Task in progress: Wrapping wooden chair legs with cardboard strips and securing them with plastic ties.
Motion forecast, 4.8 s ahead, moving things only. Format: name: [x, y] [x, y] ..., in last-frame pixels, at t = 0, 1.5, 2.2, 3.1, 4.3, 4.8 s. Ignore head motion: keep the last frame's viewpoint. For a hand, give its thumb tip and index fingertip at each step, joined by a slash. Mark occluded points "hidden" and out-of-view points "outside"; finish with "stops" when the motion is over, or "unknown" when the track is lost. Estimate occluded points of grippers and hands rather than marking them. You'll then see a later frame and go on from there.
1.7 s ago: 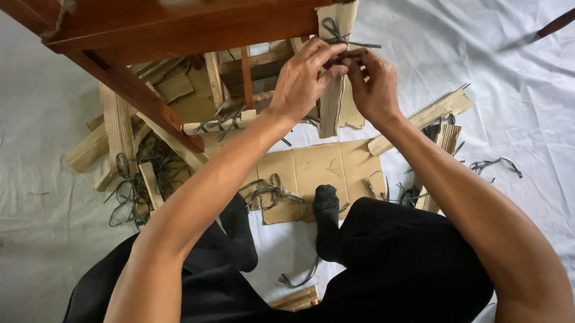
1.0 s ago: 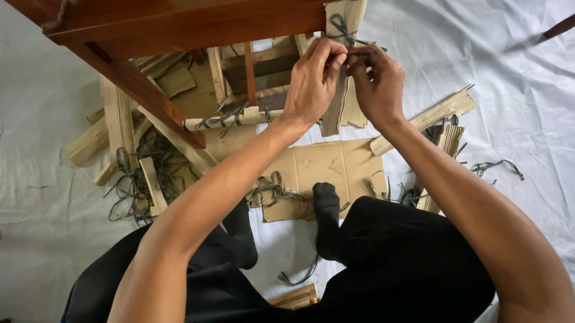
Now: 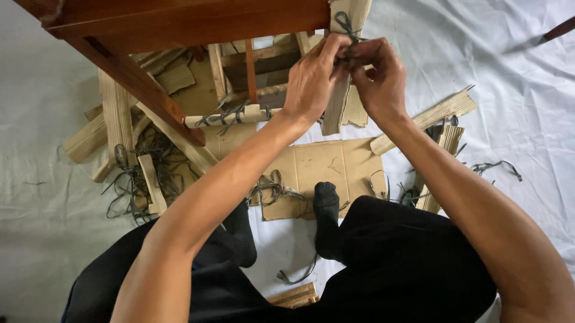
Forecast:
left hand: [344, 64]/[347, 43] [351, 61]/[354, 67] [335, 60]/[333, 63] [343, 59]/[348, 60] stops
right hand: [356, 64]/[357, 53] [360, 70]/[361, 67] [362, 49]/[367, 52] [353, 75]/[352, 82] [357, 60]/[360, 61] [358, 61]/[361, 63]

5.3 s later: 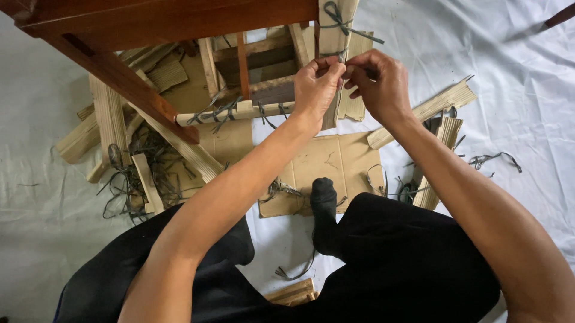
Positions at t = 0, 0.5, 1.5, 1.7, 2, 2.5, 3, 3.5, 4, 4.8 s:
dark grey plastic tie: [342, 57] [343, 56] [346, 53] [345, 52] [343, 51] [347, 55] [354, 57] [360, 59] stops
dark grey plastic tie: hidden hidden hidden hidden hidden hidden hidden [264, 187] [265, 178] [277, 182]
left hand: [342, 64]/[341, 63] [343, 64]/[339, 62] [342, 59]/[340, 52] [342, 59]/[337, 53] [337, 57]/[329, 56] [335, 65]/[327, 60] [265, 158]/[262, 158] [248, 189]/[248, 182] [256, 164]/[259, 161] [275, 172]/[274, 169]
right hand: [349, 68]/[348, 68] [348, 53]/[357, 58] [351, 50]/[349, 51] [352, 50]/[348, 52] [359, 43]/[356, 51] [364, 54]/[361, 58] [379, 146]/[382, 137] [365, 141]/[368, 138] [343, 146]/[352, 144] [336, 150]/[343, 148]

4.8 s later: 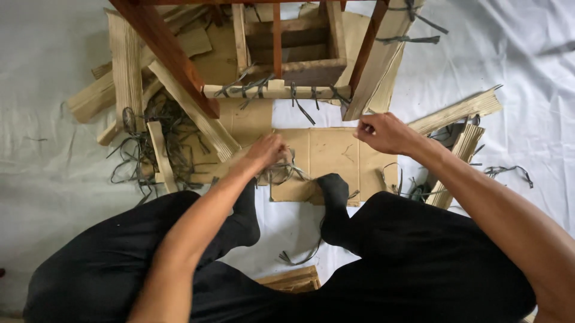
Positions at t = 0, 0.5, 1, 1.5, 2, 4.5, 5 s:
dark grey plastic tie: [286, 162] [341, 102] [359, 118] [344, 91] [363, 86] hidden [390, 89]
thin looped dark plastic tie: [295, 170] [362, 143] [350, 168] stops
left hand: [285, 153]/[285, 150] [331, 105]/[331, 100] [314, 105]/[313, 102] [330, 73]/[331, 66] [356, 56]/[352, 52] unknown
right hand: [356, 134]/[362, 134] [354, 101]/[352, 119] [416, 95]/[411, 109] [389, 111]/[377, 97] [398, 73]/[383, 83] [403, 53]/[398, 57] [382, 81]/[376, 74]

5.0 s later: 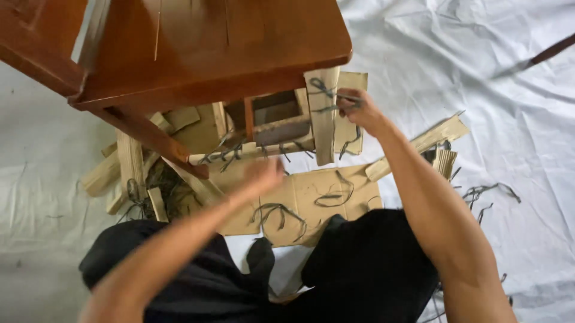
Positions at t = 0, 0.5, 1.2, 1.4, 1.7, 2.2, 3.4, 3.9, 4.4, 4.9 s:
dark grey plastic tie: [350, 112] [319, 106] [306, 113] [305, 114] [329, 141] [320, 145] [329, 132] [325, 138] stops
left hand: [282, 167]/[278, 168] [314, 111]/[319, 105] [296, 123]/[292, 127] [298, 125]/[294, 129] [307, 135]/[302, 138] [309, 140]/[304, 139] [331, 149]/[325, 148] [329, 150]/[326, 127] [319, 143]/[321, 126] [323, 145]/[325, 132]
right hand: [341, 107]/[336, 101] [348, 102]/[342, 97] [353, 121]/[355, 118] [350, 126]/[340, 121] [337, 133]/[327, 127] [334, 133]/[331, 125] [324, 151]/[317, 136] [327, 149]/[319, 134] [332, 141]/[324, 128] [328, 146]/[325, 136]

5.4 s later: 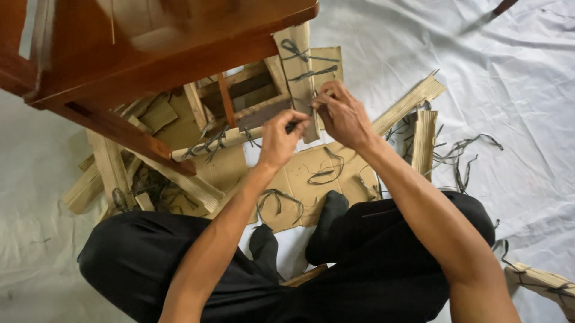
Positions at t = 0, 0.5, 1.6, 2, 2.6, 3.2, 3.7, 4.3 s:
dark grey plastic tie: [307, 106] [312, 102] [313, 94] [308, 91] [301, 94] [317, 86] stops
left hand: [307, 122]/[306, 118] [307, 122]/[307, 94] [312, 91]/[312, 104] [300, 98]/[300, 101] [293, 103]/[298, 106] [326, 110]/[324, 104] [309, 91]/[310, 97] [311, 90]/[311, 96]
right hand: [319, 108]/[316, 104] [317, 100]/[319, 95] [318, 100]/[317, 96] [326, 82]/[320, 85] [327, 72]/[323, 77] [321, 106]/[319, 92] [321, 105]/[318, 98] [328, 87]/[330, 78]

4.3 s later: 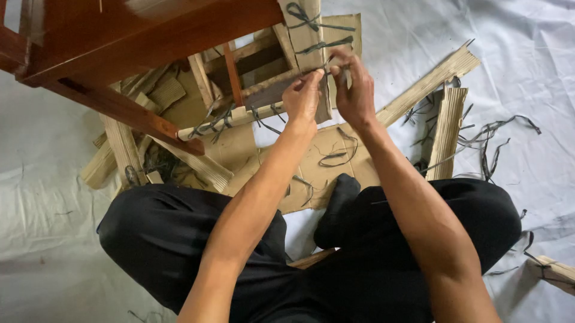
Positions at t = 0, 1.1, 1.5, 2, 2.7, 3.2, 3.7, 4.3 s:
right hand: [337, 67]/[339, 57] [328, 68]/[326, 74] [323, 73]/[323, 73] [323, 73]/[318, 75] [324, 72]/[325, 69] [322, 72]/[319, 74] [324, 71]/[321, 69] [322, 70]/[317, 74]

